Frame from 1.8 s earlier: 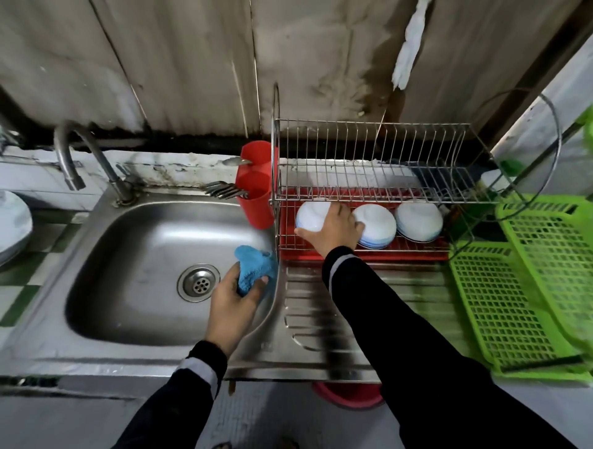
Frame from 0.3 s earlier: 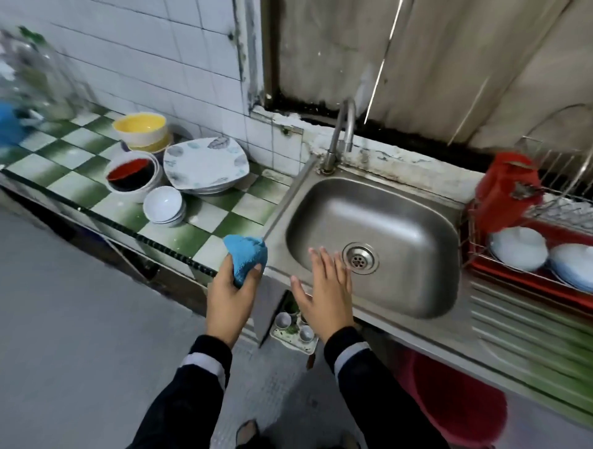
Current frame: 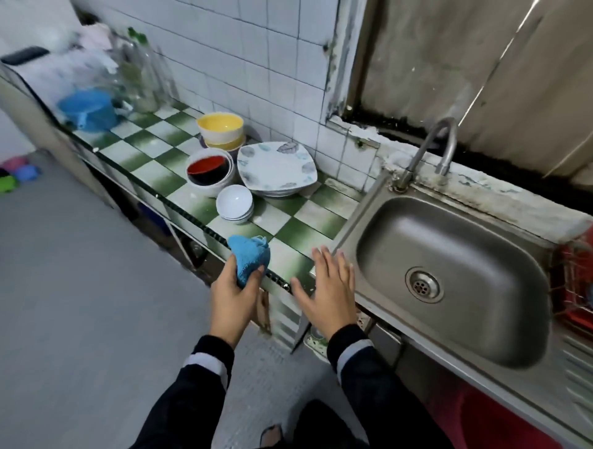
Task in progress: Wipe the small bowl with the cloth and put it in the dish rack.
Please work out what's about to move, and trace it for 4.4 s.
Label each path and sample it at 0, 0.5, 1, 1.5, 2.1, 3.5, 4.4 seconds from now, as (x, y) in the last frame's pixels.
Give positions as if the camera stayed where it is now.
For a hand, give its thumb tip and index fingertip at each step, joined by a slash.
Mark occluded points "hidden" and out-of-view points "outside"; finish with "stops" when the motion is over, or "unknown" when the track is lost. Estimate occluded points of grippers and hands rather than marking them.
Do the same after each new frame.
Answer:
blue cloth: (249, 256) (197, 203) (195, 161) (183, 147) (187, 147) (188, 151) (191, 155)
left hand: (263, 265)/(257, 252) (209, 212)/(203, 198) (202, 168)/(200, 156) (186, 156)/(187, 148) (189, 156)/(192, 143) (194, 159)/(192, 143) (194, 161)/(196, 147)
right hand: (295, 277)/(314, 248) (240, 212)/(255, 191) (235, 194)/(249, 187) (243, 206)/(255, 211) (250, 207)/(251, 210) (234, 201)/(249, 199) (225, 208)/(242, 193)

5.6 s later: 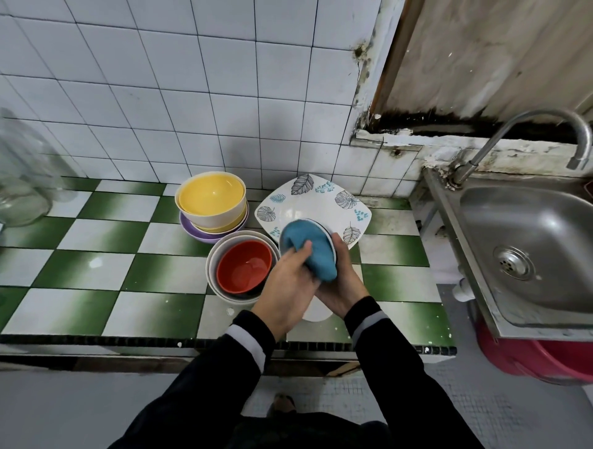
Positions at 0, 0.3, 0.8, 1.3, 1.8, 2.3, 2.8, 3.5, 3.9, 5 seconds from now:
blue cloth: (311, 246) (312, 263) (278, 248) (303, 255) (299, 251) (315, 256) (302, 257) (295, 252) (315, 255) (310, 269)
small white bowl with blue stripes: (309, 243) (308, 247) (312, 260) (309, 261) (319, 261) (309, 261) (319, 264) (313, 267) (312, 265) (311, 262)
left hand: (314, 242)/(323, 231) (325, 277)/(334, 279) (269, 243)/(273, 237) (302, 248)/(311, 244) (309, 281)/(305, 256) (313, 256)/(323, 251) (309, 282)/(308, 252) (300, 247)/(310, 246) (316, 257)/(327, 254) (317, 278)/(318, 290)
right hand: (323, 236)/(292, 240) (333, 236)/(301, 250) (332, 241)/(303, 245) (316, 240)/(303, 245) (336, 246)/(304, 248) (334, 245)/(299, 250) (338, 248)/(303, 253) (328, 251)/(300, 251) (333, 250)/(303, 251) (326, 244)/(305, 254)

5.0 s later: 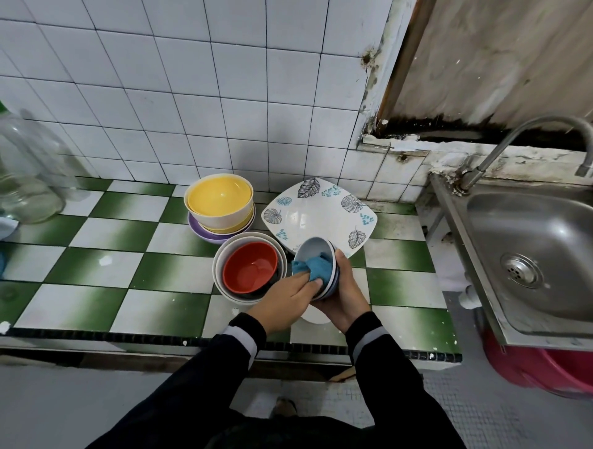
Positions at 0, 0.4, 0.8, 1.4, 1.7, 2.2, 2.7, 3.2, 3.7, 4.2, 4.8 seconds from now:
blue cloth: (315, 271) (315, 275) (286, 268) (267, 235) (311, 232) (307, 235) (269, 242) (304, 237) (306, 240) (283, 243) (286, 243)
small white bowl with blue stripes: (316, 264) (319, 262) (322, 263) (327, 240) (322, 256) (320, 275) (313, 241) (320, 234) (318, 243) (317, 268) (318, 244)
left hand: (322, 279)/(323, 292) (331, 295)/(319, 282) (316, 264)/(311, 249) (278, 242)/(277, 234) (326, 246)/(326, 223) (315, 244)/(319, 234) (275, 235)/(284, 227) (320, 253)/(314, 229) (326, 256)/(320, 234) (281, 237)/(289, 237) (299, 252)/(296, 238)
right hand: (331, 247)/(311, 256) (342, 247)/(305, 259) (342, 261)/(320, 260) (339, 241)/(344, 238) (319, 253)/(310, 241) (322, 252)/(311, 255) (338, 235)/(332, 229) (320, 244)/(322, 244) (330, 241)/(321, 242) (338, 246)/(328, 245) (316, 242)/(318, 244)

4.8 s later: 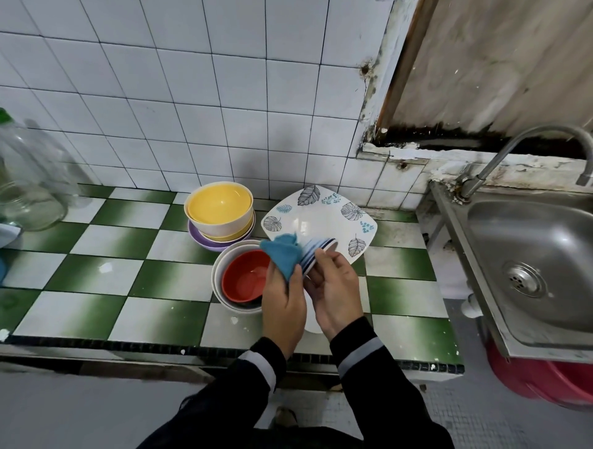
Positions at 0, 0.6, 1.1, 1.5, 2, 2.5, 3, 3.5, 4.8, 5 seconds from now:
blue cloth: (284, 253) (273, 246) (274, 248) (280, 239) (322, 279) (301, 263) (295, 261) (316, 286) (316, 275) (325, 286)
small white bowl with blue stripes: (316, 254) (305, 278) (316, 277) (319, 276) (316, 272) (316, 279) (313, 283) (309, 276) (311, 275) (320, 279)
left hand: (296, 262)/(294, 248) (281, 257)/(282, 255) (294, 253)/(282, 241) (291, 256)/(275, 234) (330, 288)/(327, 291) (279, 250)/(289, 245) (297, 287)/(302, 262) (314, 294)/(317, 295) (314, 291)/(325, 282) (324, 299)/(328, 293)
right hand: (314, 252)/(316, 254) (346, 241)/(333, 255) (338, 253)/(296, 270) (343, 256)/(306, 264) (340, 256)/(307, 269) (336, 256)/(304, 259) (333, 260)/(299, 261) (331, 262)/(301, 276) (335, 265)/(300, 270) (342, 265)/(307, 277)

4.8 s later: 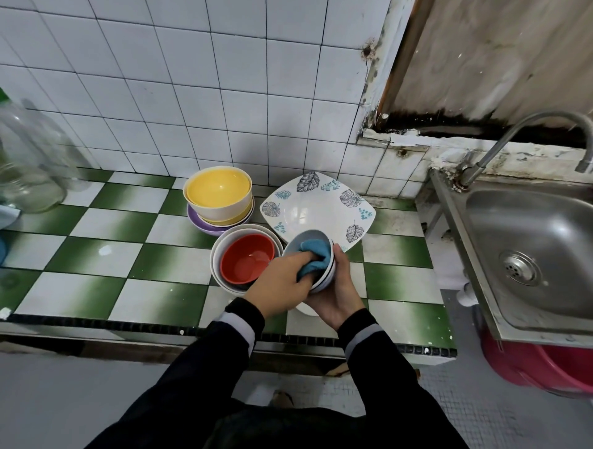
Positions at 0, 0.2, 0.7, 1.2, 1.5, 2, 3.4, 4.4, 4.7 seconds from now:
blue cloth: (314, 256) (323, 268) (297, 236) (404, 267) (523, 342) outside outside outside outside
small white bowl with blue stripes: (309, 256) (318, 260) (345, 266) (470, 342) outside outside outside outside outside
left hand: (312, 272)/(323, 263) (321, 280)/(326, 275) (295, 227)/(300, 217) (407, 279)/(416, 264) (526, 353)/(543, 348) outside outside outside outside
right hand: (333, 247)/(298, 252) (340, 247)/(305, 259) (362, 247)/(349, 246) (461, 321)/(462, 326) outside outside outside unknown

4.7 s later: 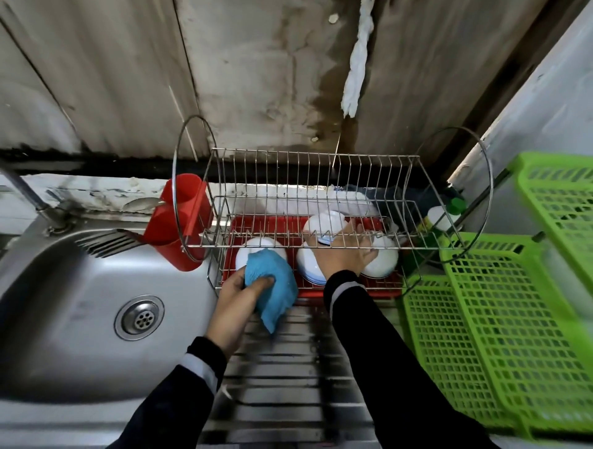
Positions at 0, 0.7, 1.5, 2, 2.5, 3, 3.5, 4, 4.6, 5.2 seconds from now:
blue cloth: (272, 285) (213, 339) outside outside outside outside outside outside outside outside
left hand: (269, 279)/(273, 270) (207, 333)/(208, 320) outside outside outside outside outside outside outside outside
right hand: (302, 233)/(348, 230) (256, 333)/(270, 304) outside outside outside outside outside outside outside outside

